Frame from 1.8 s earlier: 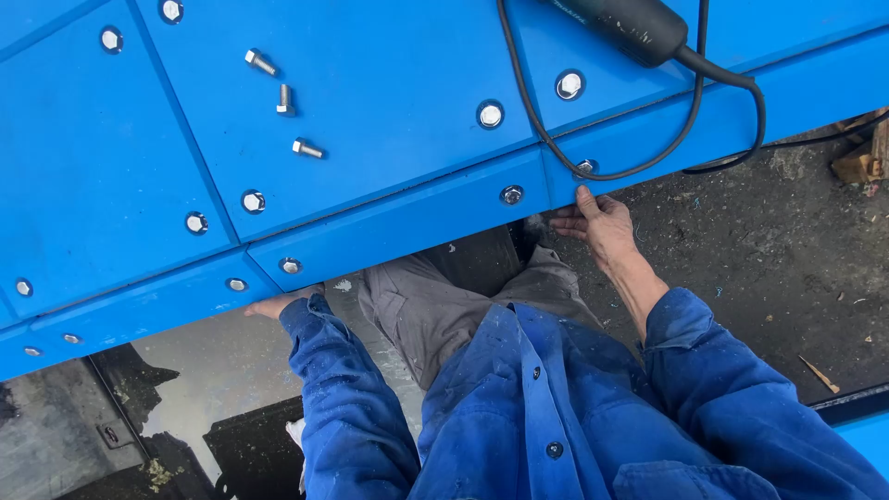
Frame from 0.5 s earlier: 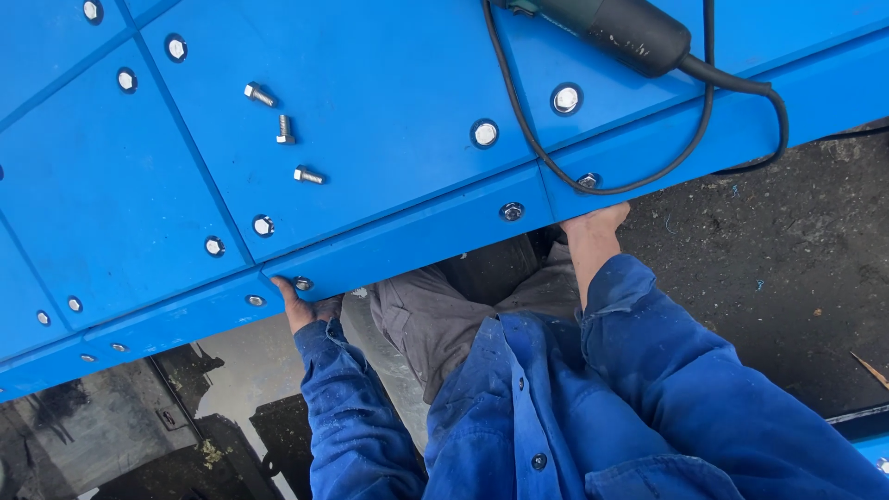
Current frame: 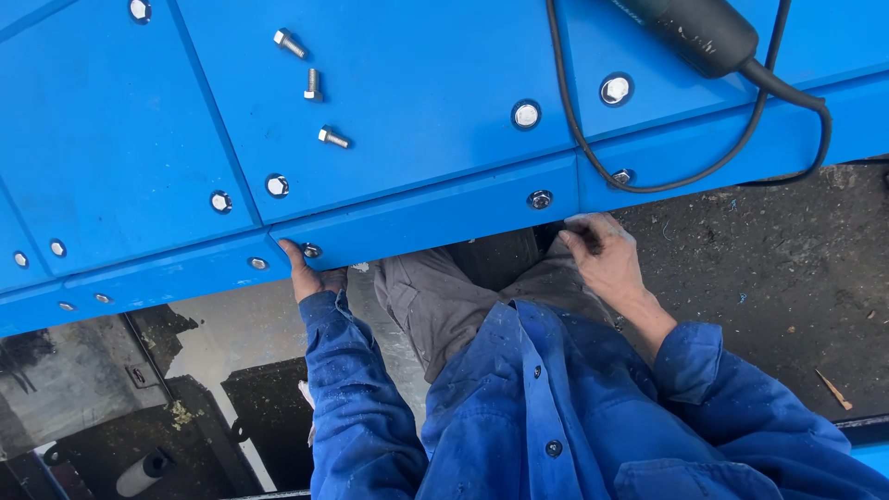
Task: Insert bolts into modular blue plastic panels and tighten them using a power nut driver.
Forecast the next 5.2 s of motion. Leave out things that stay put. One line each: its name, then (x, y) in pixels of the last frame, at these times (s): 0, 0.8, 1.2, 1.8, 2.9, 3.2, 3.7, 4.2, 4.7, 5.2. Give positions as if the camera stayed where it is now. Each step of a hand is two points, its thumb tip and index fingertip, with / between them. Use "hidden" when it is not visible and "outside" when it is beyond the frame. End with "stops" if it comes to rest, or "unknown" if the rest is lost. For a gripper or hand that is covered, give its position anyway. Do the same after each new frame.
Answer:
silver hex bolt: (539, 200) (549, 201) (552, 199) (558, 186) (571, 182) (562, 191) (568, 184) (562, 194) (569, 185) (567, 202)
left hand: (280, 245)/(301, 240) (292, 270)/(322, 254) (260, 242)/(303, 254) (298, 229)/(301, 281) (295, 234)/(296, 293) (294, 236)/(295, 294) (300, 233)/(301, 292) (302, 233)/(301, 291) (296, 233)/(299, 291) (298, 228)/(293, 284)
right hand: (565, 234)/(569, 222) (562, 202)/(579, 194) (572, 200)/(580, 189) (579, 181)/(587, 169) (587, 185)/(606, 173) (581, 187)/(590, 169) (587, 180)/(607, 168) (586, 183)/(590, 162) (590, 181)/(611, 170) (586, 197)/(608, 184)

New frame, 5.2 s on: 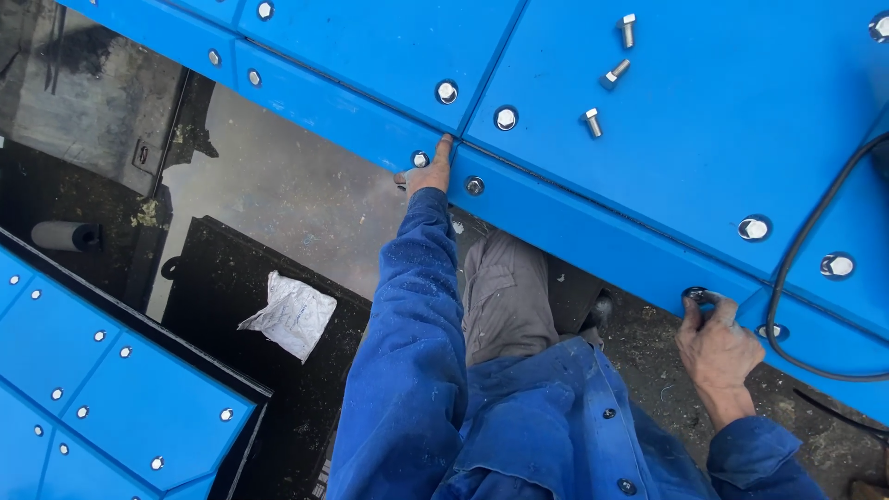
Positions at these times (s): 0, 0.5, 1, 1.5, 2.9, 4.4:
silver hex bolt: (697, 296) (693, 296) (694, 294) (679, 287) stops
left hand: (450, 135)/(391, 171) (447, 136)/(394, 170) (446, 139)/(404, 149) (445, 174)/(409, 190) (408, 155)/(389, 152) (413, 153)/(396, 157)
right hand: (687, 305)/(713, 310) (681, 299)/(712, 308) (682, 296)/(708, 311) (669, 298)/(705, 285) (661, 321)/(677, 314) (660, 314)/(674, 307)

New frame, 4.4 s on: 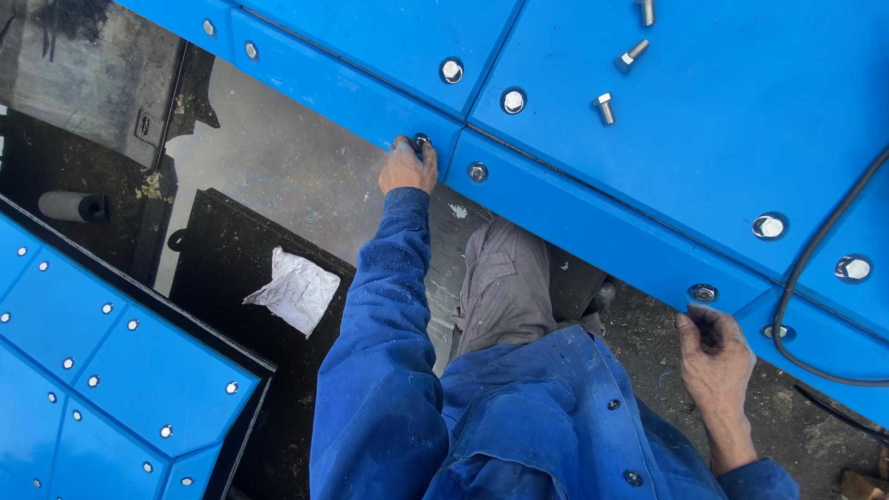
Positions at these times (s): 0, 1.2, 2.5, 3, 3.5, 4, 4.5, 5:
green and black Makita die grinder: outside outside outside outside outside outside outside (886, 144)
silver hex bolt: (420, 143) (407, 147) (417, 149) (417, 160) (403, 158) (409, 159) (431, 56) outside
left hand: (426, 147)/(408, 150) (416, 144)/(399, 149) (422, 150)/(416, 146) (406, 164)/(416, 156) (389, 160)/(403, 152) (423, 154)/(418, 152) (450, 46)/(440, 45) (402, 194)/(395, 188)
right hand: (681, 318)/(694, 311) (676, 329)/(680, 322) (682, 306)/(691, 302) (679, 309)/(689, 306) (685, 335)/(698, 330) (661, 320)/(671, 314) (680, 341)/(689, 337) (884, 233)/outside

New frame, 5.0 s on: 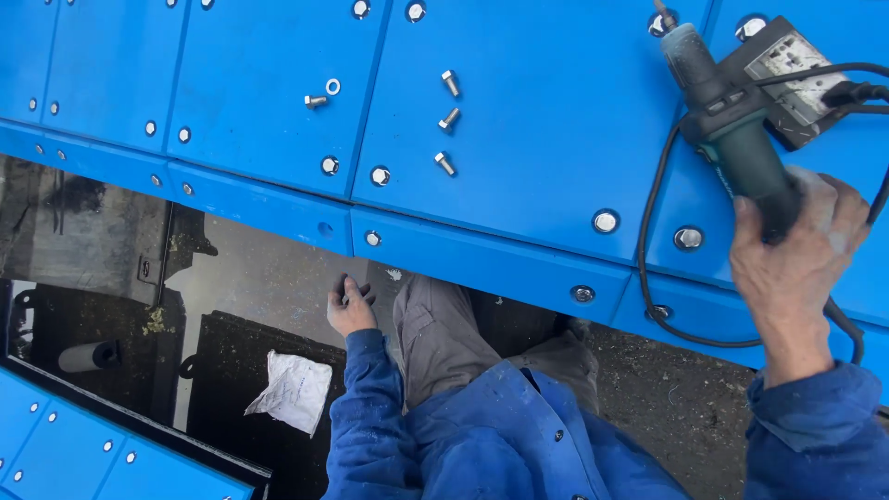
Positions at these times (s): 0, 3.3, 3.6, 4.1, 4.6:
green and black Makita die grinder: (736, 139) hidden (331, 286) (288, 345) (337, 352)
left hand: (349, 279)/(344, 273) (376, 379)/(433, 292) (316, 335)/(336, 291) (207, 363)/(278, 334) (320, 233)/(347, 238)

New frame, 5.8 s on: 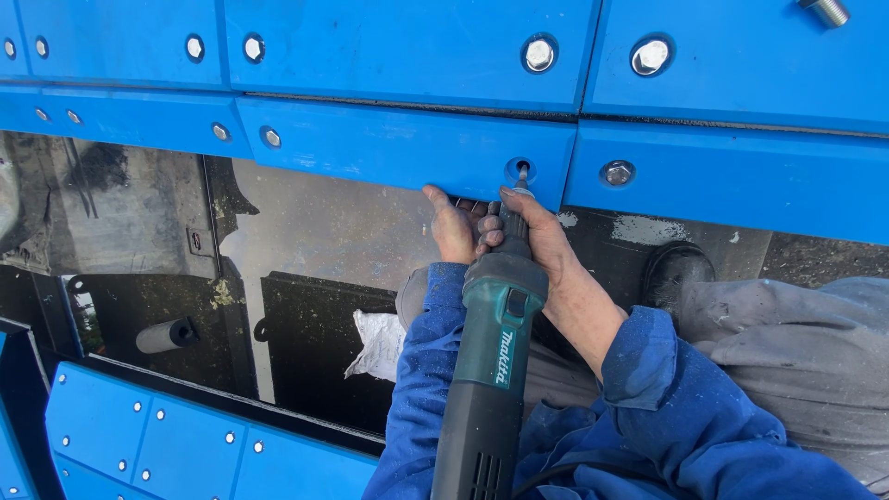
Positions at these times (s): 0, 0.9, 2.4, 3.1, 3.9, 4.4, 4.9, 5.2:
narrow blue plastic panel: (397, 150) (401, 156) (406, 160) (411, 160) (421, 156) (428, 162) (424, 160) (429, 155)
left hand: (426, 184)/(481, 185) (429, 195)/(473, 199) (497, 209)/(435, 209) (442, 199)/(466, 206) (502, 201)/(437, 202) (496, 205)/(441, 205) (500, 204)/(440, 202) (509, 204)/(449, 200)
right hand: (508, 191)/(495, 203) (507, 199)/(503, 214) (505, 207)/(502, 227) (512, 204)/(505, 223) (507, 208)/(503, 227) (509, 209)/(505, 226) (513, 209)/(507, 226) (514, 208)/(513, 230)

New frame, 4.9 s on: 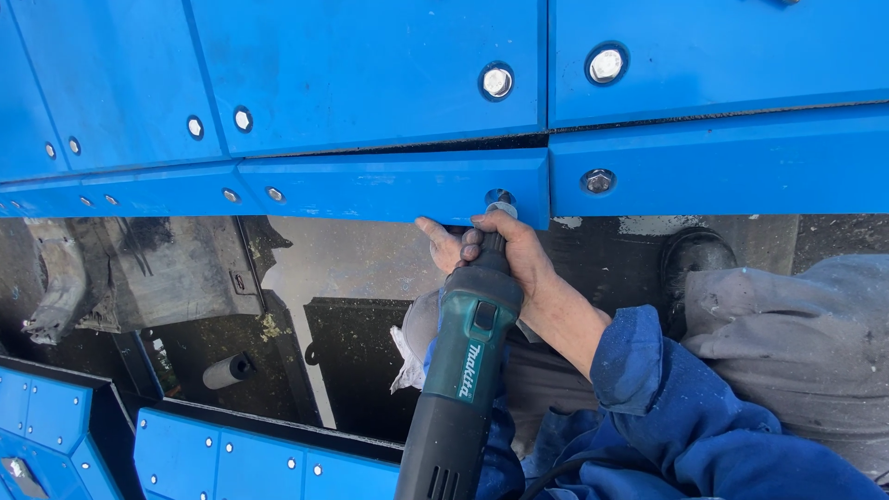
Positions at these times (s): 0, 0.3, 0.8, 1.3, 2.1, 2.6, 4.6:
green and black Makita die grinder: (465, 354) (459, 361) (464, 362) (459, 360) (451, 366) (459, 373) hidden
narrow blue plastic panel: (389, 189) (391, 185) (387, 189) (387, 187) (389, 192) (383, 193) (350, 196)
left hand: (478, 213)/(422, 221) (485, 213)/(428, 218) (476, 221)/(437, 217) (480, 220)/(436, 221) (467, 244)/(459, 216) (464, 242)/(460, 210) (483, 195)/(479, 185)
right hand: (479, 221)/(474, 240) (478, 221)/(478, 244) (471, 224)/(461, 245) (475, 220)/(474, 242) (473, 225)/(471, 244) (470, 231)/(450, 240) unknown

